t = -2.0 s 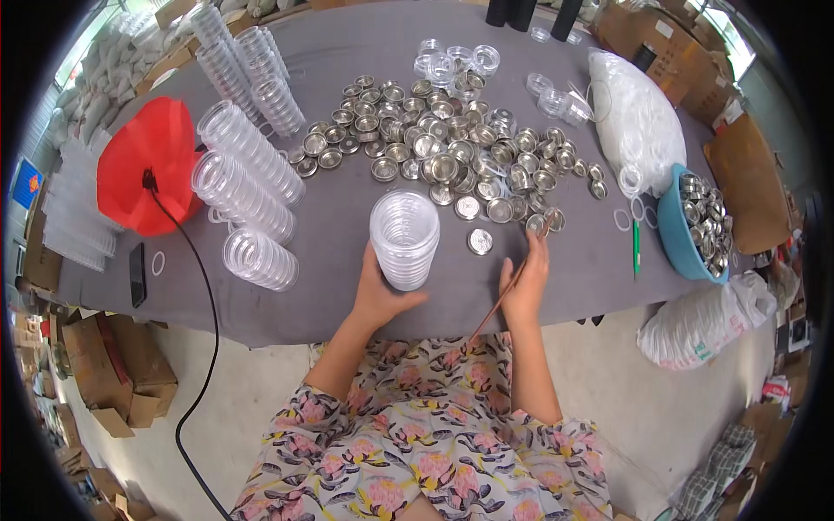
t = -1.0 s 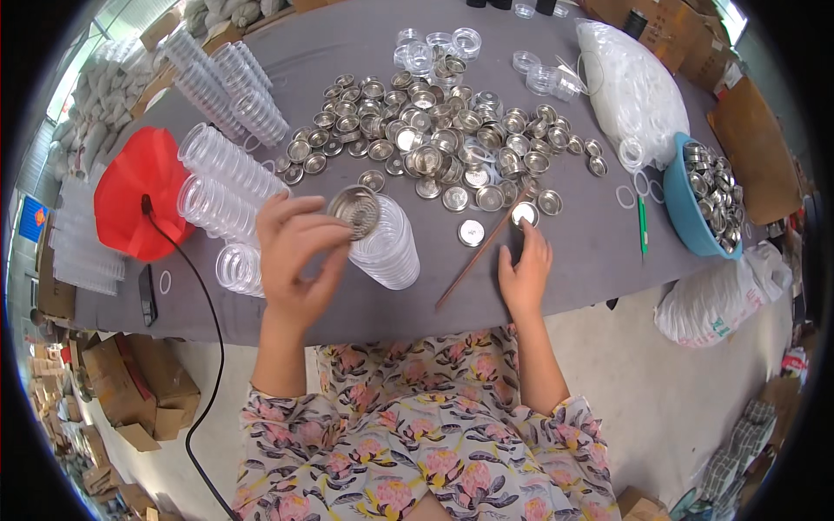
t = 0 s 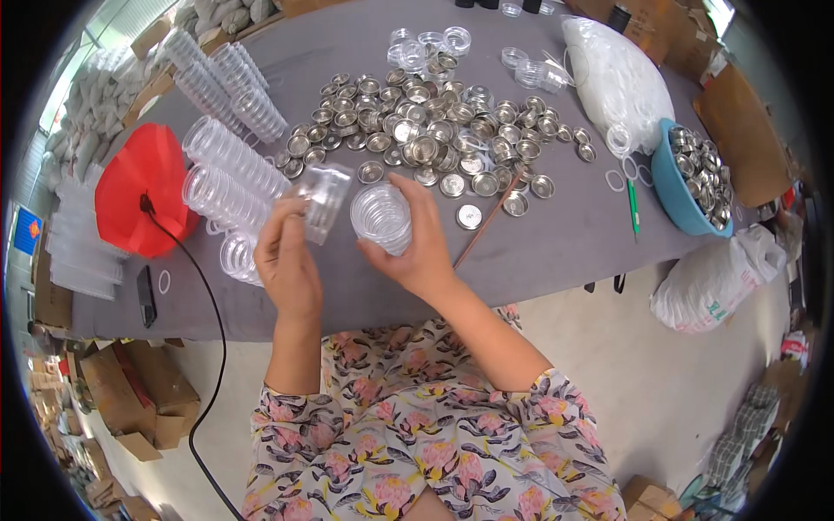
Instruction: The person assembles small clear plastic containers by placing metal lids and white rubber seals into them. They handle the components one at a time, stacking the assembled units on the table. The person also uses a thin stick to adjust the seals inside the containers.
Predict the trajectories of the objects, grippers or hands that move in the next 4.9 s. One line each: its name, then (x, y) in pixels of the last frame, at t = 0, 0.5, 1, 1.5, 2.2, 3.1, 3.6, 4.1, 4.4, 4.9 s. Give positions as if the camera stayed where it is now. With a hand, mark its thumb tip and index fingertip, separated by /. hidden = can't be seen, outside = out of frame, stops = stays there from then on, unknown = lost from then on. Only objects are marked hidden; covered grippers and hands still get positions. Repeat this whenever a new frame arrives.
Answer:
round metal lid: (318, 206) (338, 272) hidden hidden (339, 273) stops
clear plastic container: (322, 202) (339, 272) hidden hidden (342, 273) stops
round metal lid: (469, 216) (464, 213) (375, 233) (382, 213) (324, 195) (335, 211) stops
clear plastic container: hidden hidden hidden (384, 213) (326, 194) (333, 214) stops
round metal lid: hidden hidden hidden (450, 185) (450, 185) (448, 180) (383, 220) (386, 218) (357, 203) (315, 236)
clear plastic container: hidden hidden hidden hidden hidden hidden hidden (393, 216) (362, 203) (318, 237)
left hand: (288, 218)/(302, 206) (354, 289)/(346, 270) (372, 265)/(376, 243) (385, 246)/(389, 231) (302, 201)/(300, 186) (345, 243)/(343, 224) (378, 243)/(385, 228) (388, 247)/(390, 235) (337, 209)/(339, 201) (326, 255)/(321, 246)
right hand: (362, 243)/(397, 171) (461, 230)/(468, 202) (394, 266)/(409, 208) (382, 259)/(404, 189) (367, 256)/(396, 188) (436, 192)/(449, 168) (400, 236)/(418, 187) (373, 260)/(395, 194) (368, 260)/(395, 196) (367, 263)/(392, 200)

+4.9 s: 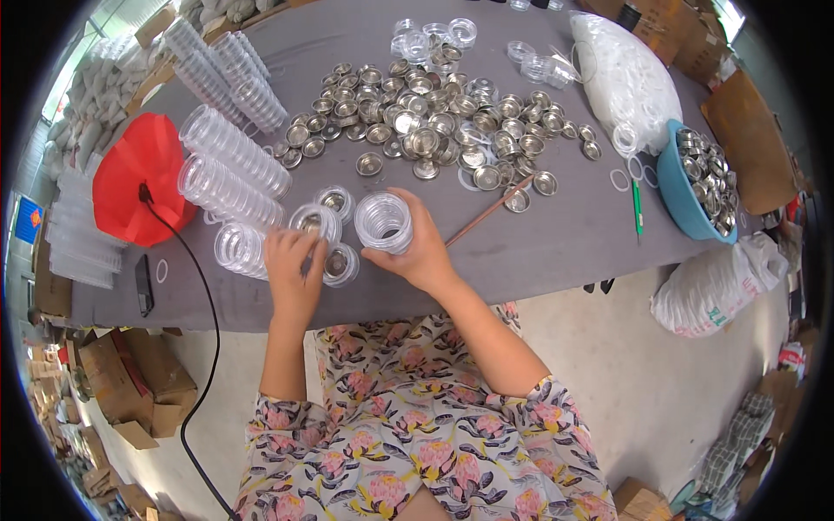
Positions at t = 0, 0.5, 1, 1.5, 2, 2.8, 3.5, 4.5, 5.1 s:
round metal lid: (313, 225) (334, 257) (333, 257) hidden hidden hidden hidden hidden hidden
clear plastic container: (314, 227) (331, 256) (319, 257) (319, 257) hidden hidden hidden hidden hidden
round metal lid: (426, 167) (426, 167) (427, 174) (388, 233) (374, 203) (385, 217) (323, 250) hidden hidden
clear plastic container: hidden hidden hidden hidden hidden (387, 219) (327, 251) (314, 254) (314, 254)
round metal lid: hidden hidden hidden hidden hidden hidden hidden (397, 173) (383, 222)
left hand: (324, 244)/(319, 235) (349, 274)/(342, 252) (351, 280)/(349, 263) (393, 265)/(385, 231) (363, 225)/(365, 193) (384, 246)/(389, 234) (333, 269)/(332, 255) (355, 259)/(350, 230) (384, 242)/(387, 226)
right hand: (365, 254)/(393, 190) (397, 230)/(413, 188) (419, 188)/(429, 166) (382, 254)/(388, 208) (378, 253)/(406, 194) (377, 255)/(401, 192) (372, 258)/(396, 195) (412, 204)/(414, 192) (389, 245)/(406, 194)

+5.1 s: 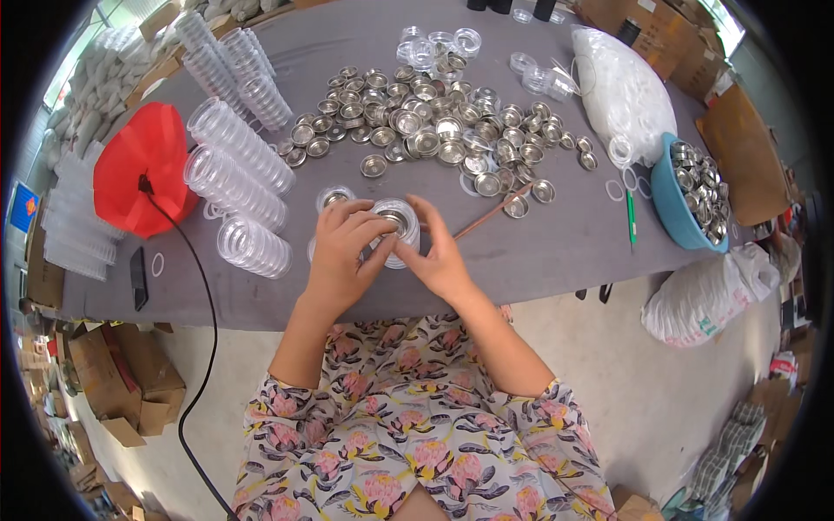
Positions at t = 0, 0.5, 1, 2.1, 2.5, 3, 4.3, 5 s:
round metal lid: (390, 221) (392, 223) (384, 216) (326, 248) (326, 248) (326, 248) hidden hidden
clear plastic container: (394, 223) (393, 224) (387, 216) (329, 249) (329, 249) (329, 249) hidden hidden
round metal lid: hidden hidden (488, 184) (485, 190) (387, 226) (393, 230) (324, 238) (321, 244)
clear plastic container: hidden hidden hidden hidden hidden (393, 231) (325, 241) (324, 245)
left hand: (388, 242)/(392, 226) (392, 252)/(396, 241) (376, 227)/(381, 214) (351, 271)/(352, 250) (382, 271)/(381, 238) (393, 259)/(399, 241) (334, 266)/(335, 245) (345, 274)/(345, 255)
right hand: (391, 245)/(409, 197) (381, 260)/(405, 199) (375, 260)/(398, 205) (476, 197)/(478, 191) (408, 243)/(400, 233) (401, 265)/(408, 203) (381, 261)/(397, 210) (457, 188)/(471, 168)

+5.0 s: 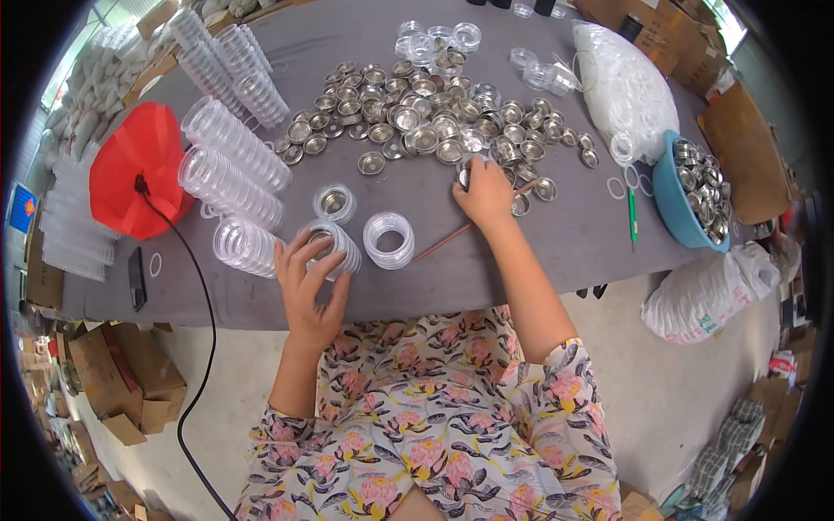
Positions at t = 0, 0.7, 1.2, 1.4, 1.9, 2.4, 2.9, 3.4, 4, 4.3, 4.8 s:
stack of clear plastic containers: (388, 240) (388, 240) (392, 242) (399, 244) (389, 241) (389, 241) (389, 241) (392, 242) (403, 247) (401, 256) (399, 254)
round metal lid: (470, 173) (388, 235) (387, 235) (384, 225) (310, 236) (313, 237) (313, 237) (313, 237) (313, 237) (313, 237) hidden
clear plastic container: hidden (388, 234) (386, 236) (384, 227) (310, 237) (313, 238) (313, 238) (313, 238) (313, 238) (313, 238) hidden
round metal lid: hidden hidden hidden hidden (503, 178) (510, 173) (390, 235) (388, 238) (391, 236) (359, 231) (307, 235)
clear plastic container: hidden hidden hidden hidden hidden hidden hidden (387, 238) (392, 237) (361, 232) (308, 236)
left hand: (342, 274)/(342, 255) (391, 256)/(391, 241) (394, 255)/(394, 241) (384, 239)/(381, 224) (312, 260)/(314, 243) (315, 271)/(305, 240) (402, 279)/(391, 235) (398, 263)/(396, 246) (398, 257)/(397, 245) (366, 265)/(364, 244) (315, 257)/(302, 228)
right hand: (456, 185)/(471, 164) (414, 238)/(417, 210) (391, 268)/(404, 203) (387, 266)/(403, 204) (434, 215)/(443, 188) (502, 183)/(504, 176) (414, 248)/(402, 233) (402, 264)/(397, 210) (395, 267)/(409, 209) (391, 275)/(405, 219) (446, 196)/(454, 171)

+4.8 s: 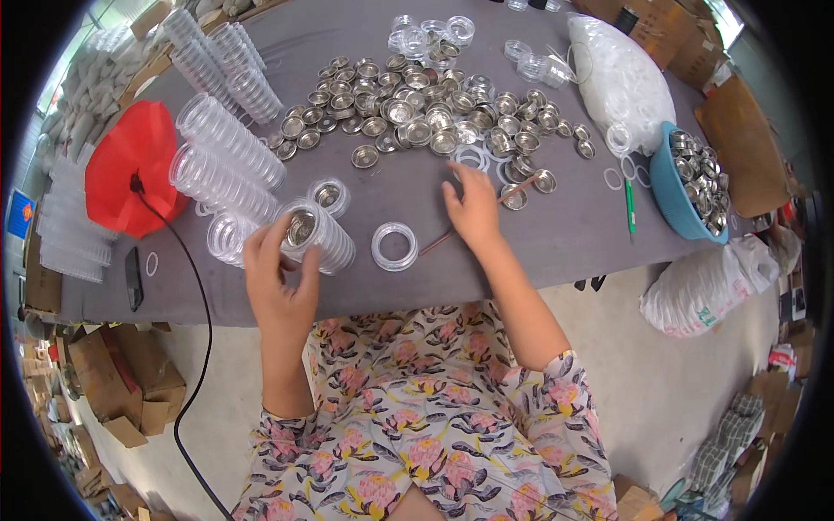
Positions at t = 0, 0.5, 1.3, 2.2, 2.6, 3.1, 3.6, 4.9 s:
stack of clear plastic containers: (394, 246) (394, 246) (388, 249) (294, 221) hidden hidden hidden hidden
round metal lid: hidden (408, 179) (388, 248) (271, 230) (277, 215) (286, 217) (315, 229) (260, 295)
stack of clear containers with metal inserts: (321, 241) (321, 241) (321, 241) (305, 239) (311, 223) (316, 233) (332, 240) (285, 301)
left hand: (307, 250)/(294, 221) (367, 299)/(369, 275) (401, 276)/(395, 242) (341, 260)/(253, 230) (325, 247)/(278, 192) (332, 258)/(275, 196) (370, 271)/(295, 227) (342, 326)/(285, 282)
right hand: (441, 188)/(448, 162) (420, 194)/(417, 183) (406, 261)/(393, 227) (318, 247)/(315, 173) (328, 273)/(332, 208) (337, 278)/(339, 219) (356, 266)/(357, 198) (299, 332)/(271, 275)

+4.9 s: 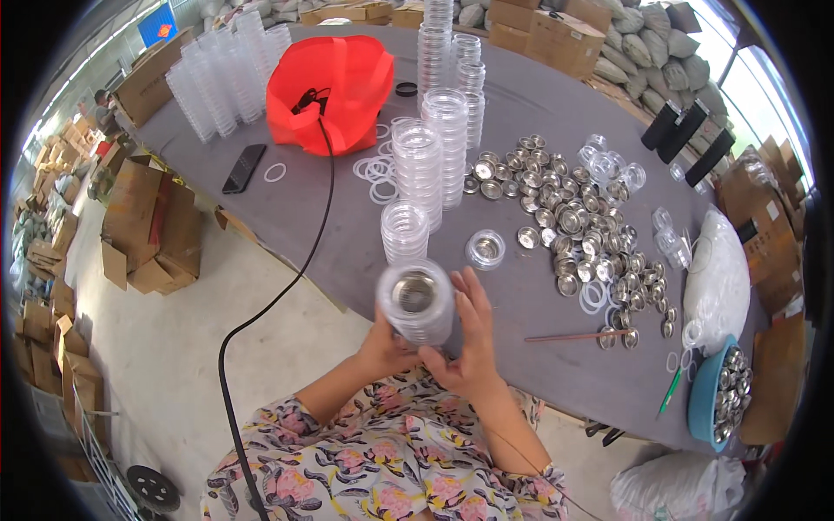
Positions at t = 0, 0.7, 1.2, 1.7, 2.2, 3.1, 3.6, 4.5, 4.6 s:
round metal lid: (414, 292) (321, 152) (342, 125) (345, 130) hidden hidden hidden hidden hidden
stack of clear containers with metal inserts: (417, 307) (330, 179) (348, 149) stops
short stack of clear plastic containers: (405, 232) (405, 232) (405, 232) (405, 232) (487, 299) (532, 317) stops
round metal lid: hidden hidden hidden hidden hidden (573, 269) (553, 262) (538, 312) (532, 306)
left hand: (433, 354)/(415, 290) (358, 227)/(301, 175) (372, 190)/(325, 148) (384, 240)/(358, 198) (477, 333)/(478, 279) (553, 279)/(562, 276) (537, 273)/(549, 259) (515, 336)/(529, 320) (514, 325)/(522, 313)
right hand: (423, 342)/(458, 289) (486, 341)/(519, 304) (494, 344)/(528, 308) (491, 340)/(528, 308) (457, 329)/(519, 293) (481, 326)/(542, 303) stops

